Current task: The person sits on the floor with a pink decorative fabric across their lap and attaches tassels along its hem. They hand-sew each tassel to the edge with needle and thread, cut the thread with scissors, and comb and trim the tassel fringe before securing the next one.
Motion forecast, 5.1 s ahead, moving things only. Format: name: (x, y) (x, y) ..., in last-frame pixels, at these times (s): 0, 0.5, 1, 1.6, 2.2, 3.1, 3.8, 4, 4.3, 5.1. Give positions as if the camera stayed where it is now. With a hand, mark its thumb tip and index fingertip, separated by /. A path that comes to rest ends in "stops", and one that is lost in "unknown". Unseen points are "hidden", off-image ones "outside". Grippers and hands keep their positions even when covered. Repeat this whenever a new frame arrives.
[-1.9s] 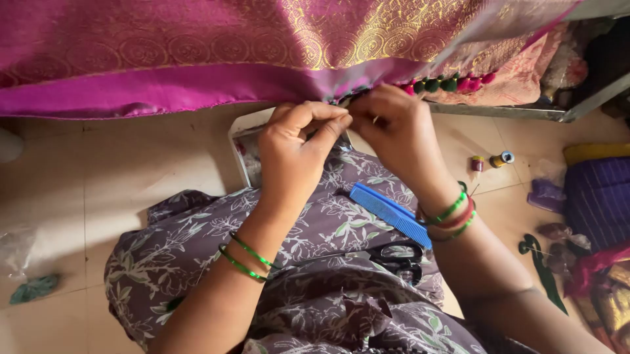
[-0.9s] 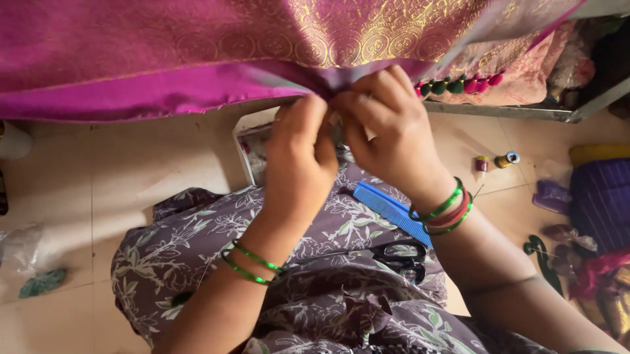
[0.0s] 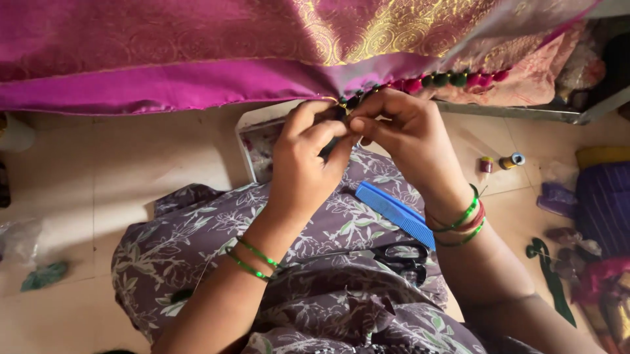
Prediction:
black-handled scissors: (384, 256) (384, 256) (384, 256) (384, 256) (384, 256) (384, 256) (384, 256) (384, 256) (384, 256) (422, 257)
dark green thread bundle: (333, 138) (336, 139) (336, 126) (324, 126) (335, 133) hidden (330, 147) (332, 154) (331, 150) (328, 140)
thin gold thread: (346, 118) (353, 107) (342, 100) hidden hidden hidden (347, 116) (343, 118) (332, 114) (328, 98)
left hand: (350, 135)/(347, 125) (331, 108)/(332, 95) (327, 86)/(318, 90) (344, 113)/(340, 106) (325, 111)/(321, 111) (341, 118)/(337, 111) (323, 100)/(314, 105) (332, 133)/(328, 126) (330, 134)/(330, 127) (330, 110)/(321, 111)
right hand: (356, 125)/(354, 119) (370, 114)/(373, 109) (374, 110)/(353, 103) (365, 95)/(367, 89) (345, 116)/(337, 98) (347, 131)/(352, 107) (372, 116)/(377, 114) (360, 140)/(356, 135) (342, 191)/(348, 189) (452, 273)/(437, 258)

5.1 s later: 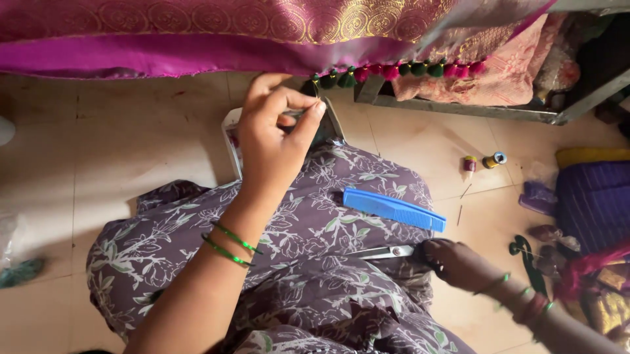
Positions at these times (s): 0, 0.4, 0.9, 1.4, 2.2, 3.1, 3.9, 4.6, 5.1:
pink saree with gold border: (283, 31) (280, 32) (278, 28) (275, 27) (279, 21) (265, 25) stops
black-handled scissors: (411, 251) (416, 202) (406, 172) (406, 160) (429, 135) (411, 112) (396, 123) (372, 267) (372, 267)
dark green thread bundle: (317, 133) (315, 135) (312, 133) (313, 135) (298, 108) (307, 130) (305, 143) (324, 172) (342, 144)
thin gold thread: (317, 90) (314, 95) (309, 98) (307, 108) hidden hidden hidden hidden hidden
left hand: (319, 103)/(310, 103) (307, 106)/(302, 109) (299, 105)/(295, 109) (299, 119)/(296, 118) (308, 73)/(307, 72) (311, 100)/(321, 99) (306, 112)/(315, 116) (351, 146)/(372, 145) (273, 105)/(267, 79)
right hand: (440, 266)/(425, 252) (430, 249)/(429, 232) (421, 213)/(426, 203) (444, 197)/(435, 192) (444, 175)/(448, 161) (432, 165)/(447, 133) (425, 167)/(426, 143) (337, 232)/(319, 199) (404, 139)/(387, 133)

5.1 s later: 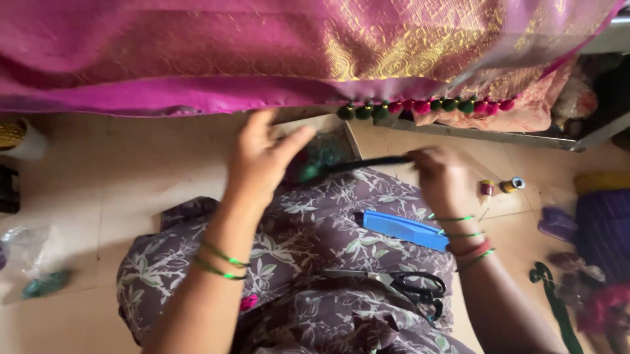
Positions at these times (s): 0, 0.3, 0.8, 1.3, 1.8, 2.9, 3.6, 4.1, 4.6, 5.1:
pink saree with gold border: (310, 51) (321, 60) (334, 64) stops
blue plastic comb: (408, 229) (408, 229) (408, 229) (408, 229) (408, 229) (408, 229) (408, 229) (408, 229) (409, 225) (539, 220)
dark green thread bundle: (364, 163) (447, 160) (457, 201) (205, 230) (189, 255) (193, 279) stops
bright pink thread bundle: (249, 302) (249, 302) (249, 302) (249, 302) (249, 302) (416, 202) (382, 218) (315, 221) (262, 181) (473, 191)
left hand: (307, 128)/(301, 104) (339, 92)/(353, 92) (385, 155)/(386, 133) (160, 251)/(169, 238) (160, 264)/(158, 242) (305, 252)/(302, 257) (361, 241)/(363, 231) (236, 194)/(230, 165) (334, 156)/(339, 154) (431, 170)/(424, 169)
right hand: (424, 160)/(408, 153) (520, 166)/(510, 155) (468, 177)/(477, 164) (257, 212)/(255, 203) (274, 275)/(266, 263) (574, 136)/(560, 141) (362, 231)/(353, 195) (350, 243)/(343, 243) (426, 243)/(419, 214) (528, 228)/(536, 230)

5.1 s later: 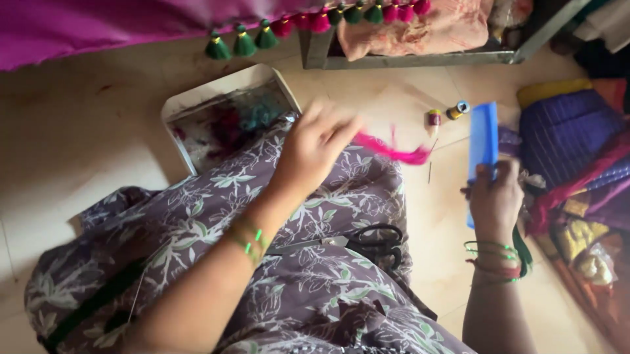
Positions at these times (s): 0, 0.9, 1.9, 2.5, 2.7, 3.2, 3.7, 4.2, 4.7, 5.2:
blue plastic comb: (482, 157) (374, 133) (401, 133) (340, 168) (410, 139) (414, 140) (397, 134) (432, 154) (249, 264) (249, 264)
bright pink thread bundle: (389, 149) (344, 181) (345, 186) (339, 182) (338, 182) (344, 185) (340, 185) (332, 183) (156, 164) (316, 127)
left hand: (357, 127)/(351, 127) (292, 207)/(297, 212) (287, 206)/(292, 210) (288, 206)/(293, 210) (283, 207)/(288, 211) (282, 206)/(288, 211) (283, 208)/(289, 212) (272, 202)/(279, 205) (288, 170)/(285, 167) (287, 174)/(284, 180)
right hand: (474, 167)/(482, 168) (399, 170)/(396, 156) (411, 163)/(410, 161) (379, 188)/(374, 175) (412, 159)/(416, 159) (423, 171)/(422, 165) (409, 171)/(412, 158) (438, 173)/(438, 167) (323, 183)/(309, 154) (437, 17)/(425, 19)

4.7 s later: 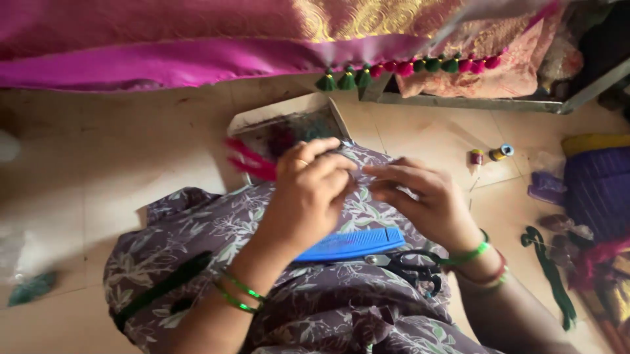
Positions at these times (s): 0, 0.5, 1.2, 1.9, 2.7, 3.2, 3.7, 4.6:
bright pink thread bundle: (254, 162) (391, 150) (337, 152) (318, 150) (312, 140) (322, 126) (337, 114) (343, 105)
left hand: (349, 182)/(346, 179) (343, 187)/(339, 191) (305, 92)/(317, 98) (316, 117)/(322, 122) (310, 94)/(324, 120) (329, 95)/(323, 134) (331, 90)/(355, 105) (331, 85)/(358, 99)
right hand: (375, 198)/(367, 171) (505, 72)/(493, 72) (346, 133)/(343, 133) (342, 133)/(335, 129) (323, 118)/(317, 118) (354, 83)/(371, 74) (378, 61)/(399, 63) (401, 43)/(397, 47)

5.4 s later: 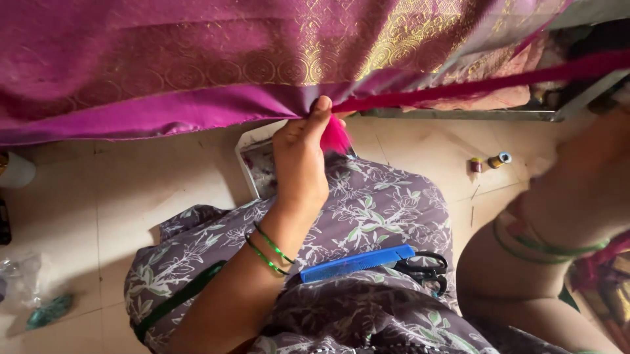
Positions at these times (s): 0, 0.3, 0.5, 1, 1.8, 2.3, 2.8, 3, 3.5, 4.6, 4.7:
blue plastic comb: (357, 264) (357, 264) (357, 264) (357, 264) (357, 264) (357, 264) (357, 264) (357, 264) (357, 264) (359, 219) (391, 173)
bright pink thread bundle: (453, 91) (463, 128) (398, 167) (326, 154) (334, 146) (344, 153) (338, 169) (330, 164) (322, 149) (315, 152) (314, 151)
left hand: (323, 105)/(340, 124) (333, 123)/(334, 121) (330, 128)/(327, 118) (325, 135)/(339, 142) (328, 102)/(326, 108) (327, 102)/(331, 107) (331, 130)/(338, 119) (332, 128)/(347, 132) (308, 138)/(312, 131) (328, 106)/(332, 112) (333, 108)/(333, 115)

